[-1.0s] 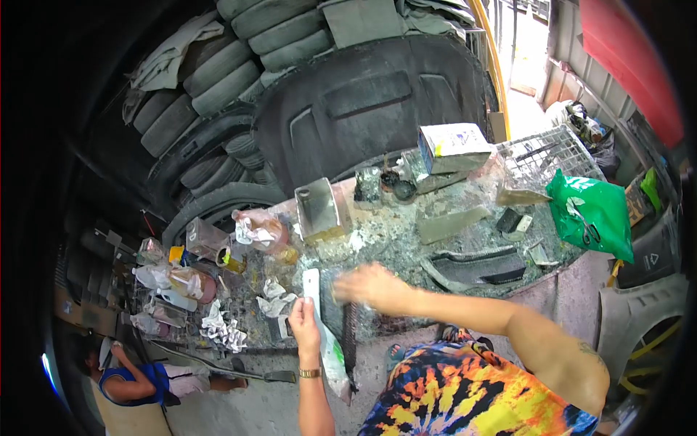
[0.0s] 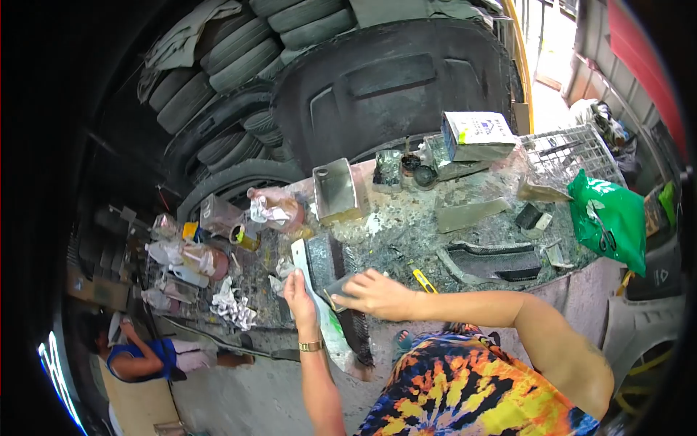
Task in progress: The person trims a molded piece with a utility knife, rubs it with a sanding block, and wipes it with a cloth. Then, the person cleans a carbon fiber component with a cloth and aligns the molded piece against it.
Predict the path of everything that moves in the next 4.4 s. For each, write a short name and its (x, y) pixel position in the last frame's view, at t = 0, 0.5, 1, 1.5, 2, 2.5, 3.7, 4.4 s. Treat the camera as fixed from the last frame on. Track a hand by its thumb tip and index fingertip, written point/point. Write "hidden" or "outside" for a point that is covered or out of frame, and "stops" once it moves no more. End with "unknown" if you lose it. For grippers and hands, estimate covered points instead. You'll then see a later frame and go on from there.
carbon fiber molded piece with white edge: (330, 306) (327, 298) (327, 295) (326, 295) (323, 301) (325, 304) (377, 298) (398, 284)
small dark gray sanding block: (339, 292) (348, 273) (321, 290) (301, 239) (399, 221) (425, 214) stops
left hand: (296, 270)/(305, 269) (280, 268)/(293, 265) (279, 270)/(292, 264) (279, 267)/(289, 260) (276, 281)/(289, 265) (274, 291)/(284, 269) (366, 349)/(366, 345) (391, 323)/(397, 317)
right hand: (353, 287)/(329, 276) (353, 278)/(344, 267) (348, 303)/(327, 289) (321, 252)/(301, 238) (405, 223)/(399, 215) (437, 315)/(429, 309) (408, 238)/(403, 236) (424, 226)/(420, 224)

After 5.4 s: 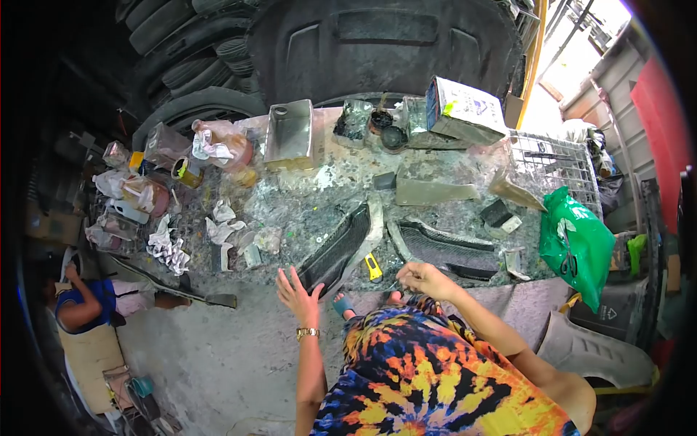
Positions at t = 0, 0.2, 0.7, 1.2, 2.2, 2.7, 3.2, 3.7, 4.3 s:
left hand: (321, 282)/(290, 265) (288, 300)/(271, 295) (346, 235)/(367, 217) (437, 294)/(443, 264) outside outside outside unknown
right hand: (403, 279)/(402, 277) (405, 268)/(414, 276) (356, 267)/(342, 238) (428, 248)/(390, 251) (273, 360)/(275, 353) (259, 397)/(262, 394) (271, 406)/(274, 402) unknown

